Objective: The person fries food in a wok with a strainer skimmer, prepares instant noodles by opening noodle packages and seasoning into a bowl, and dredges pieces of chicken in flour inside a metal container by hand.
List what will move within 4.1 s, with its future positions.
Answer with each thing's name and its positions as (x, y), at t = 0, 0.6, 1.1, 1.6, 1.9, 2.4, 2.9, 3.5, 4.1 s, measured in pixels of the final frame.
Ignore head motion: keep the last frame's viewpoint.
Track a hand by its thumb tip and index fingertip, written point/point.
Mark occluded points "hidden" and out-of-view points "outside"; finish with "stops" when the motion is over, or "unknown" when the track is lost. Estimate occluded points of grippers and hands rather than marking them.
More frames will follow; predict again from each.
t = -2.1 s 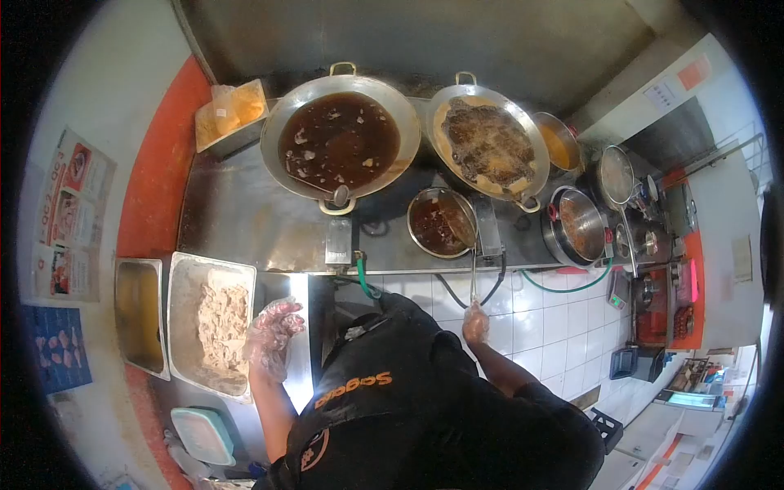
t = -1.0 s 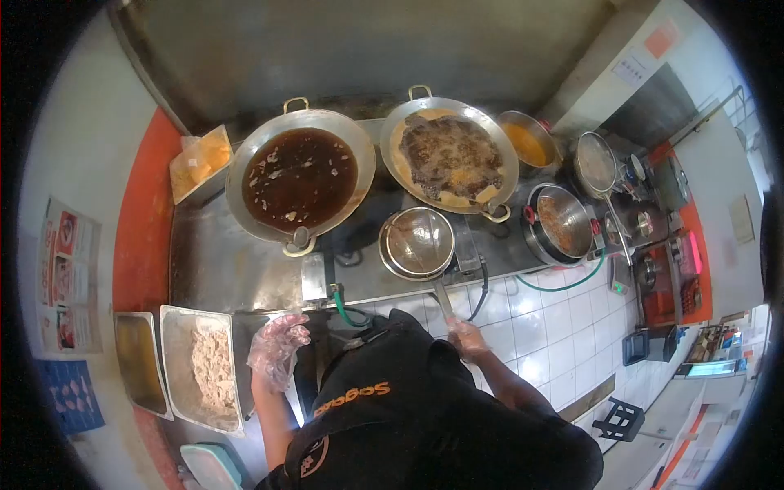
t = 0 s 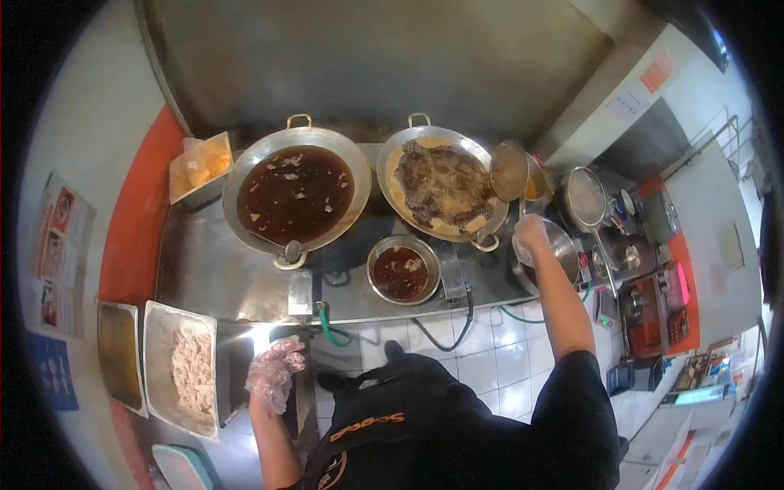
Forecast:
long-handled mesh strainer skimmer: (510, 173) (468, 201) (489, 190) (493, 181) (487, 171) (489, 170) (512, 171) (469, 209) (527, 193)
left hand: (286, 346)/(290, 343) (368, 361)/(368, 354) (376, 356)/(377, 349) (374, 344)/(376, 339) (370, 343)/(373, 337) (375, 342)/(377, 336) (370, 359)/(370, 352) (388, 373)/(386, 365) (385, 359)/(386, 349)
right hand: (520, 230)/(526, 232) (515, 221)/(514, 224) (535, 222)/(531, 228) (533, 217)/(534, 219) (526, 200)/(527, 202) (540, 211)/(539, 211) (547, 211)/(545, 211) (512, 219)/(506, 221) (544, 224)/(549, 229)

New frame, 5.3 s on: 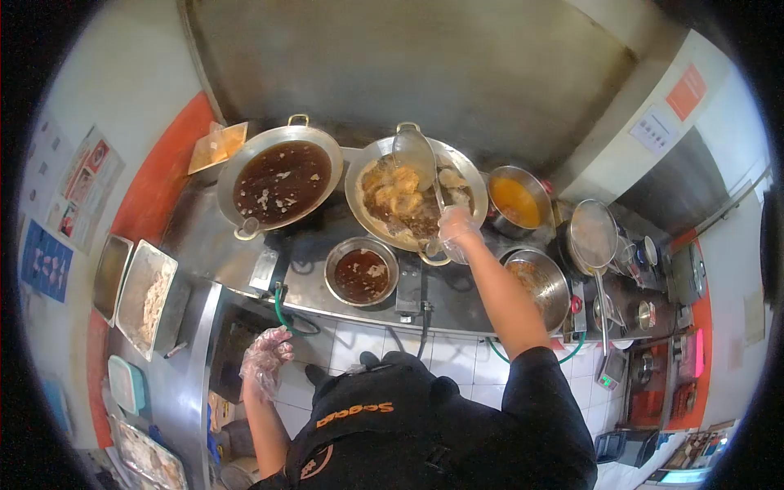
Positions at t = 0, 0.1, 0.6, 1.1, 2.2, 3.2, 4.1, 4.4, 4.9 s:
long-handled mesh strainer skimmer: (415, 160) (414, 160) (458, 168) (415, 210) (450, 176) (446, 166) (372, 211) (320, 276) (358, 261)
left hand: (271, 334)/(279, 331) (268, 337)/(276, 334) (263, 341)/(270, 338) (265, 340)/(272, 336) (269, 327)/(274, 325) (267, 333)/(275, 330) (262, 395)/(263, 382) (256, 451)/(253, 440) outside
right hand: (445, 225)/(447, 225) (442, 222)/(445, 223) (481, 227)/(482, 227) (461, 238)/(460, 240) (491, 241)/(491, 241) (478, 216)/(482, 217) (407, 314)/(400, 318) (375, 355)/(366, 352) (367, 329)/(363, 336)

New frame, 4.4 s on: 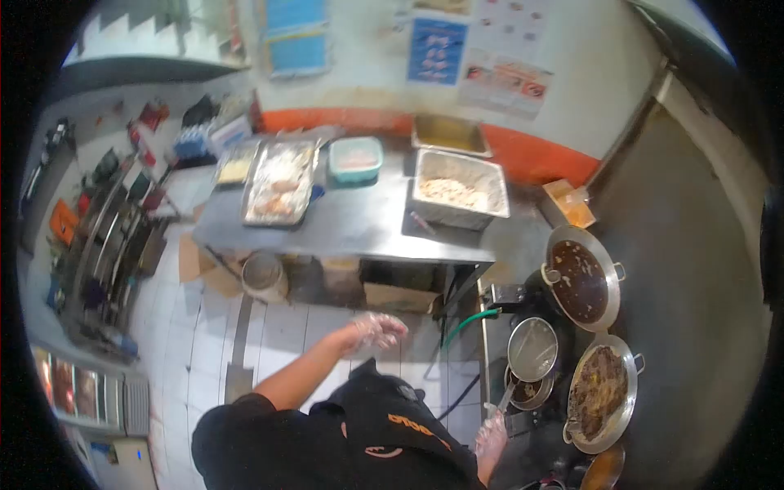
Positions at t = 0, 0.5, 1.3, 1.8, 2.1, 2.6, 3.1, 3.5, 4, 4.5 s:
long-handled mesh strainer skimmer: (532, 350) (536, 373) stops
left hand: (391, 334)/(403, 331) (287, 342)/(297, 339) (380, 375)/(392, 375) outside outside outside unknown
right hand: (499, 419)/(496, 411) (492, 401)/(482, 399) outside outside outside outside unknown

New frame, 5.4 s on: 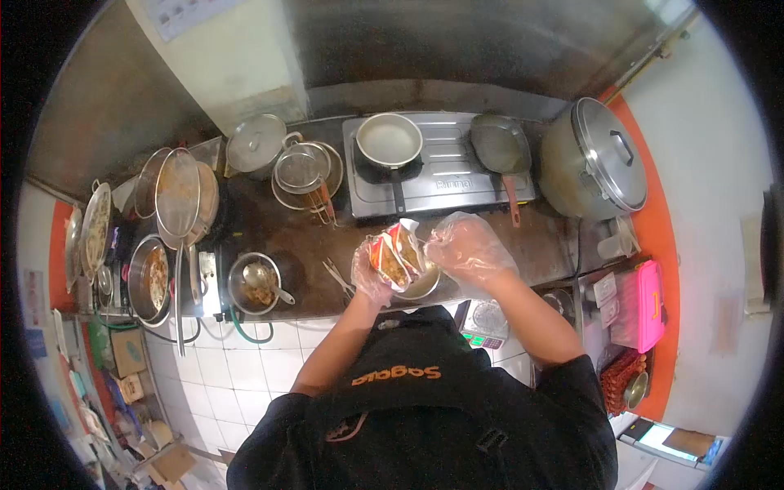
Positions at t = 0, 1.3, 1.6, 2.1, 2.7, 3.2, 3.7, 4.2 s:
orange and white instant noodle packet: hidden (380, 222) (382, 218) (390, 226) (398, 209) (395, 153) (383, 198) (386, 195)
orange and white instant noodle packet: (396, 255) (336, 235) (347, 236) (351, 244) (365, 230) (362, 172) (342, 264) (316, 252)
left hand: (362, 243)/(393, 233) (328, 230)/(353, 219) (329, 228)/(351, 220) (333, 233)/(356, 224) (344, 220)/(361, 216) (346, 184)/(358, 176) (330, 267)/(337, 263) (312, 256)/(309, 256)
right hand: (435, 247)/(436, 241) (395, 231)/(396, 219) (398, 232)/(389, 224) (384, 239)/(386, 229) (399, 211)/(404, 208) (406, 138)/(411, 136) (396, 172)/(400, 174) (400, 173)/(403, 173)

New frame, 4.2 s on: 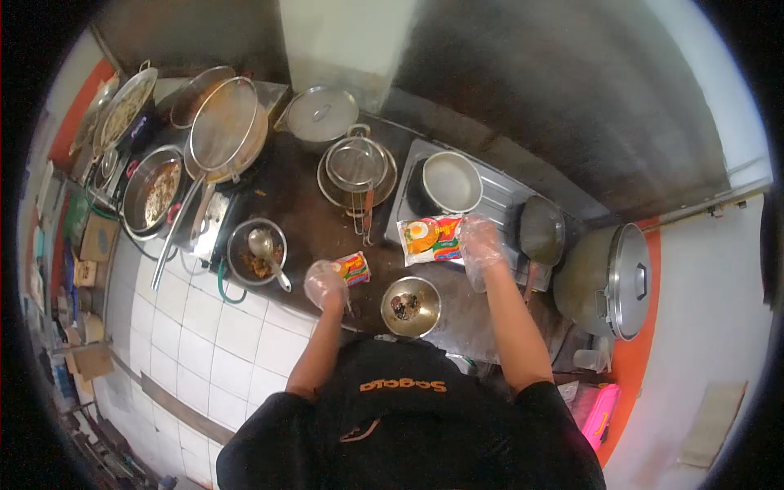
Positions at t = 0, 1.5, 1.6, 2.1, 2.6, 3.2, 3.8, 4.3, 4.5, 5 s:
orange and white instant noodle packet: (432, 239) (452, 175) (452, 245) (464, 331) (461, 320) stops
orange and white instant noodle packet: (350, 269) (443, 270) (443, 270) (357, 265) (361, 255) (360, 260) (510, 181) (541, 193) (553, 188) (533, 166)
left hand: (334, 261)/(330, 258) (445, 169)/(445, 164) (430, 237)/(431, 231) (338, 280)/(331, 283) (358, 262)/(343, 266) (335, 267)/(339, 264) (437, 161)/(435, 161) (473, 160)/(469, 160) (482, 155)/(479, 155) (455, 138)/(456, 134)
right hand: (460, 230)/(461, 230) (523, 278)/(520, 274) (496, 280)/(492, 281) (470, 339)/(470, 337) (463, 352)/(465, 353) (473, 356)/(476, 356) (479, 366)/(480, 367) (465, 390)/(470, 393) (472, 380)/(473, 382) (486, 338)/(487, 339)

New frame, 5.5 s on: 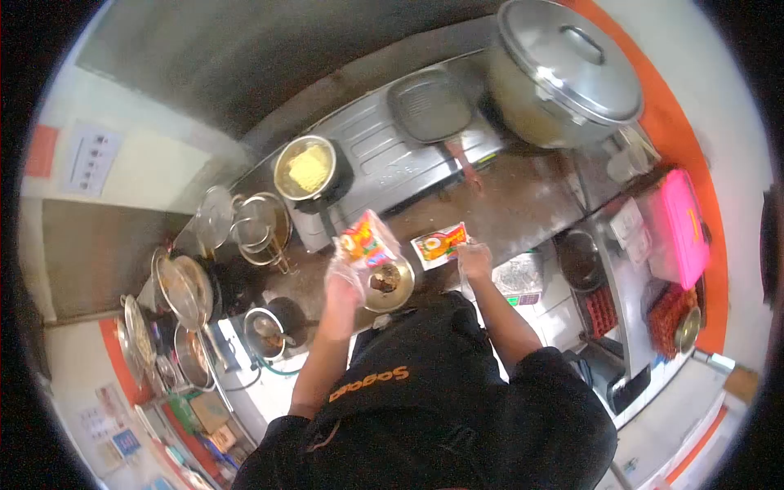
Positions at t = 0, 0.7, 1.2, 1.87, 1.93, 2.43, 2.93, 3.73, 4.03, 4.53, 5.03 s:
orange and white instant noodle packet: (441, 245) (529, 370) (583, 406) (635, 434) (638, 432) hidden hidden hidden hidden hidden hidden
orange and white instant noodle packet: (366, 241) (529, 389) (592, 427) (638, 450) (641, 448) hidden hidden hidden hidden hidden hidden
left hand: (344, 248)/(353, 241) (502, 360)/(507, 356) (585, 398)/(585, 396) (633, 435)/(634, 427) (637, 433)/(638, 425) (610, 441)/(610, 438) outside outside outside outside (190, 482)/(186, 479)
right hand: (460, 247)/(465, 248) (539, 384)/(531, 382) (577, 464)/(575, 460) outside outside (462, 484)/(458, 483) outside outside outside outside (182, 472)/(182, 469)

